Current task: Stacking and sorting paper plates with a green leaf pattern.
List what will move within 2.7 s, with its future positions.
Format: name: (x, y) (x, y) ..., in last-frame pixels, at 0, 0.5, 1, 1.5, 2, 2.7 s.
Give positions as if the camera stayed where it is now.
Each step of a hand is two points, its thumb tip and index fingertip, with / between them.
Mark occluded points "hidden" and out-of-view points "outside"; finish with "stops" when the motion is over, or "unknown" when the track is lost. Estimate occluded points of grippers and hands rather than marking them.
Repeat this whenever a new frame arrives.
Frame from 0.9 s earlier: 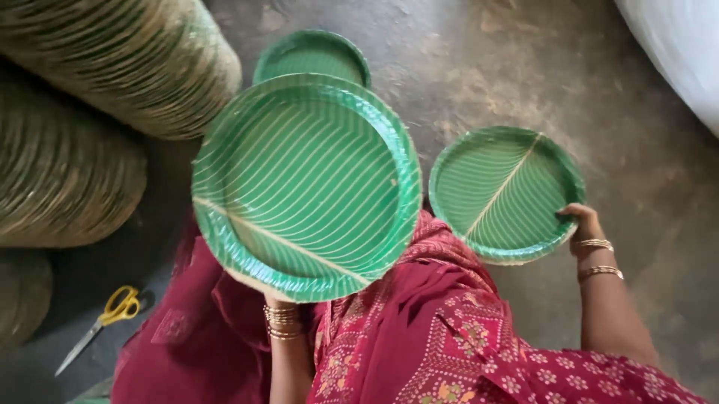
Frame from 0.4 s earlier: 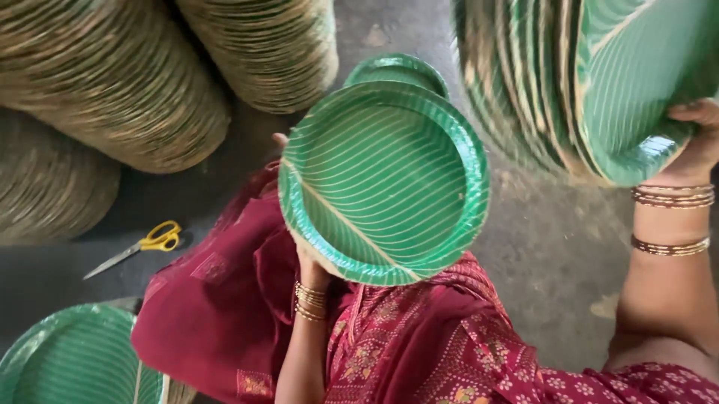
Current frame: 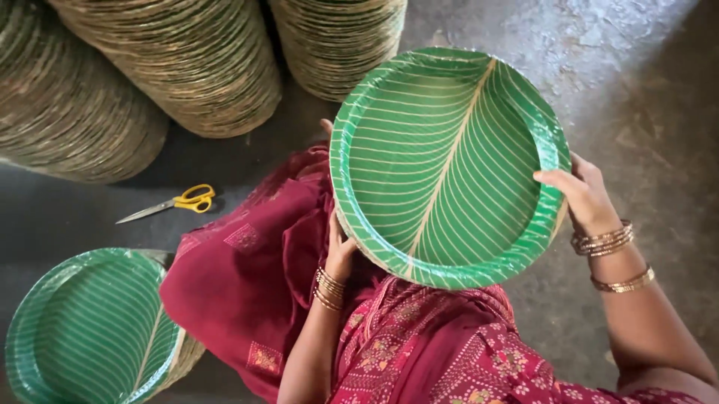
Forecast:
stack of green leaf-pattern plates with a central vein: (449, 168) (450, 162) (438, 146) (248, 139) outside (25, 319)
stack of green leaf-pattern plates with an off-center vein: (400, 211) (369, 246) (365, 236) (254, 290) (141, 344) (151, 341)
left hand: (358, 234)/(341, 201) (321, 226)/(337, 196) (326, 219)/(326, 187) (139, 305)/(126, 265) outside outside/(71, 403)
right hand: (543, 175)/(536, 158) (524, 146)/(511, 133) (447, 106)/(425, 98) (233, 95)/(209, 104) (113, 185)/(93, 201) (114, 220)/(120, 230)

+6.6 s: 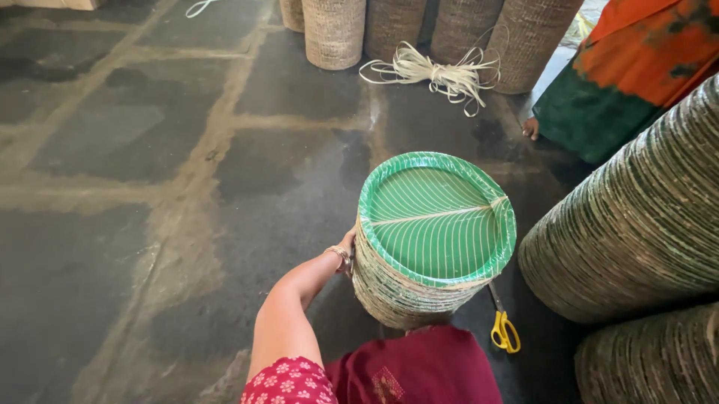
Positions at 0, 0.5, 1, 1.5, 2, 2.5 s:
stack of green leaf-pattern plates with a central vein: (436, 224) (472, 239) (458, 234) (485, 223) (479, 219) (479, 219)
thick stack of green leaf-pattern plates: (404, 309) (427, 320) (418, 310) (444, 292) (438, 291) (438, 291)
left hand: (359, 219)/(374, 235) (386, 239)/(408, 253) (382, 256)/(397, 261) (424, 289)/(432, 296) (423, 307)/(422, 313) (403, 307)/(397, 312)

